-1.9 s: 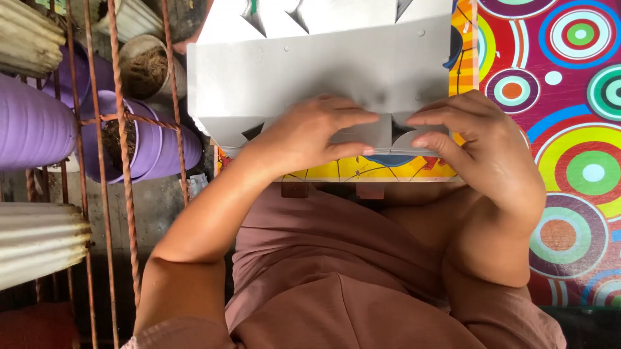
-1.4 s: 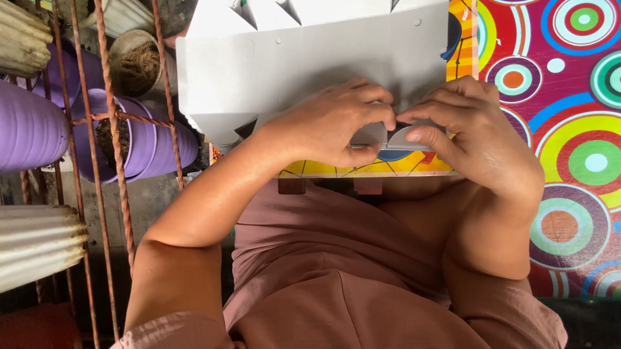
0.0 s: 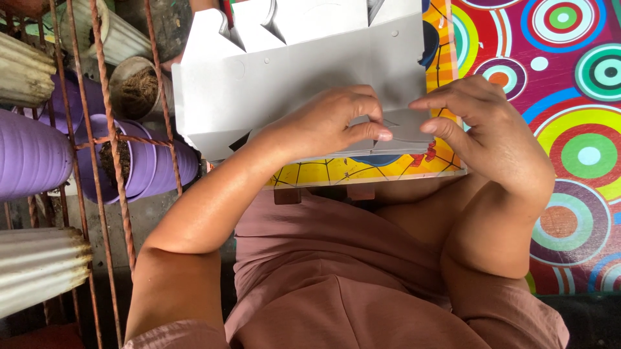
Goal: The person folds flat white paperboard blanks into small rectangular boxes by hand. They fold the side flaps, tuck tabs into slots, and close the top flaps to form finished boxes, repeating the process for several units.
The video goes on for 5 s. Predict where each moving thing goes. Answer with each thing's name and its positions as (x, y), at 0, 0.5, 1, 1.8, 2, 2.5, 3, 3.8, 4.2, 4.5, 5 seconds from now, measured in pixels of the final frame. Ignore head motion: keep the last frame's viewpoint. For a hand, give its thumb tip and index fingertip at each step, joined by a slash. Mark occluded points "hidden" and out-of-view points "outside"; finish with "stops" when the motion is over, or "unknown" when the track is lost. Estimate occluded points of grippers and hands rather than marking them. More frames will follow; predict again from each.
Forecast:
white paperboard box blank: (301, 78) (301, 78) (301, 79) (333, 84) (324, 85) (344, 72) (343, 75) (336, 79) (347, 77) (331, 79) (331, 69)
left hand: (389, 137)/(375, 134) (388, 131)/(376, 135) (385, 133)/(373, 135) (342, 175)/(329, 112) (317, 137)/(307, 140) (350, 107)/(332, 120) (355, 104)/(335, 122) (358, 107)/(355, 132) (327, 131)/(337, 117) (278, 160)/(238, 123) (336, 131)/(332, 104)
right hand: (423, 126)/(414, 109) (436, 144)/(429, 109) (432, 134)/(428, 108) (483, 66)/(501, 69) (480, 69)/(494, 74) (424, 94)/(431, 93) (396, 115)/(425, 79) (403, 111)/(407, 109) (407, 112)/(425, 96) (455, 103)/(492, 97) (418, 109)/(436, 105)

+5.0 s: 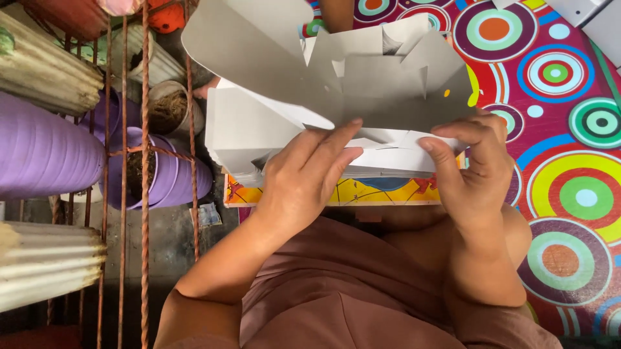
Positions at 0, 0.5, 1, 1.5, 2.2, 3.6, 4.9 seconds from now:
white paperboard box blank: (354, 97) (371, 98) (357, 104) (326, 89) (374, 103) (367, 137) (411, 112)
left hand: (355, 147)/(354, 124) (380, 158)/(387, 130) (290, 145)/(280, 175) (327, 108)/(308, 106) (339, 148)/(331, 94) (370, 200)/(378, 195) (345, 145)/(343, 155)
right hand: (426, 136)/(441, 134) (409, 147)/(410, 151) (463, 169)/(516, 103) (320, 217)/(323, 183) (402, 152)/(442, 121) (380, 270)/(376, 259) (465, 133)/(466, 143)

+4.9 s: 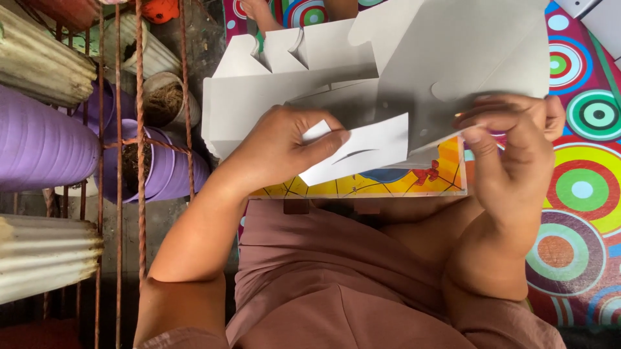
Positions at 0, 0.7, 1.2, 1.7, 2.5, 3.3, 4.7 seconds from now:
white paperboard box blank: (412, 102) (417, 103) (417, 102) (420, 100) (420, 100) (422, 104) (416, 40)
left hand: (345, 136)/(343, 146) (374, 152)/(361, 163) (379, 155)/(373, 163) (327, 127)/(329, 137) (380, 148)/(361, 136) (387, 164)/(360, 145) (310, 80)/(373, 51)
right hand: (467, 123)/(467, 133) (431, 147)/(408, 170) (418, 133)/(390, 157) (422, 137)/(421, 139) (410, 145)/(416, 151) (407, 149)/(413, 153) (403, 197)/(409, 122)

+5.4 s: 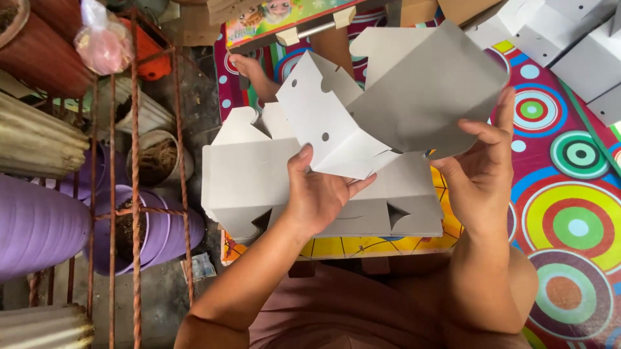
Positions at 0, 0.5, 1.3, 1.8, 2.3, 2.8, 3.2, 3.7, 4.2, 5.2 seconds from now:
white paperboard box blank: (378, 107) (384, 118) (390, 132) (367, 138) (369, 170) (372, 194) (373, 196) (381, 181) (384, 159) (378, 197)
left hand: (312, 146)/(342, 126) (337, 176)/(356, 142) (343, 175)/(379, 155) (345, 187)/(381, 160) (354, 238)/(304, 144) (356, 235)/(328, 178) (361, 240)/(340, 184) (361, 259)/(324, 142) (366, 211)/(322, 161) (320, 233)/(310, 163)
right hand: (434, 153)/(464, 130) (398, 174)/(415, 158) (418, 185)/(435, 170) (405, 192)/(430, 175) (428, 230)/(436, 176) (446, 184)/(414, 186) (437, 195)/(431, 183) (405, 253)/(425, 162) (398, 224)/(443, 134) (414, 229)/(424, 140)

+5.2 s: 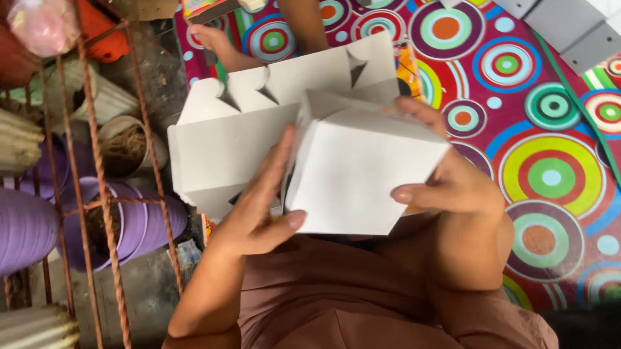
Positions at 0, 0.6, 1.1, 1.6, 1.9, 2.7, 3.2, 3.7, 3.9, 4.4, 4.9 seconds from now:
white paperboard box blank: (262, 136) (262, 136) (280, 141) (279, 134) (282, 131) (296, 137) (320, 136) (320, 140) (324, 141) (328, 158) (331, 177)
left hand: (304, 210)/(287, 137) (320, 218)/(324, 185) (311, 177)/(280, 187) (322, 156)/(304, 168) (317, 163)/(312, 162) (318, 177)/(299, 197) (344, 193)/(336, 184) (336, 187)/(340, 185) (337, 192)/(340, 183) (267, 203)/(255, 224) (303, 225)/(291, 238)
right hand: (399, 196)/(404, 103) (590, 129)/(574, 97) (425, 171)/(411, 143) (368, 154)/(371, 152) (361, 160)/(363, 163) (369, 166)/(378, 166) (369, 170)/(372, 172) (374, 172)/(375, 177) (371, 173)/(373, 177) (330, 218)/(350, 156) (403, 183)/(399, 154)

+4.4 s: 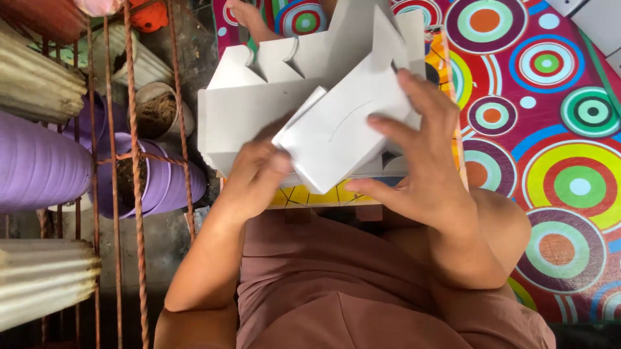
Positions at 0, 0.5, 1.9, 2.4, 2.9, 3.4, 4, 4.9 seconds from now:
white paperboard box blank: (349, 111) (357, 120) (358, 108) (353, 104) (353, 104) (378, 87) (355, 90) (311, 113)
left hand: (286, 157)/(271, 181) (318, 183)/(304, 194) (215, 152)/(228, 148) (321, 151)/(303, 125) (313, 142)/(315, 136) (249, 152)/(196, 115) (260, 146)/(316, 111) (302, 163)/(339, 134)
right hand: (344, 182)/(371, 121) (421, 150)/(420, 120) (341, 181)/(374, 129) (342, 176)/(363, 152) (364, 152)/(362, 133) (398, 135)/(400, 132) (476, 124)/(519, 39) (355, 190)/(374, 138)

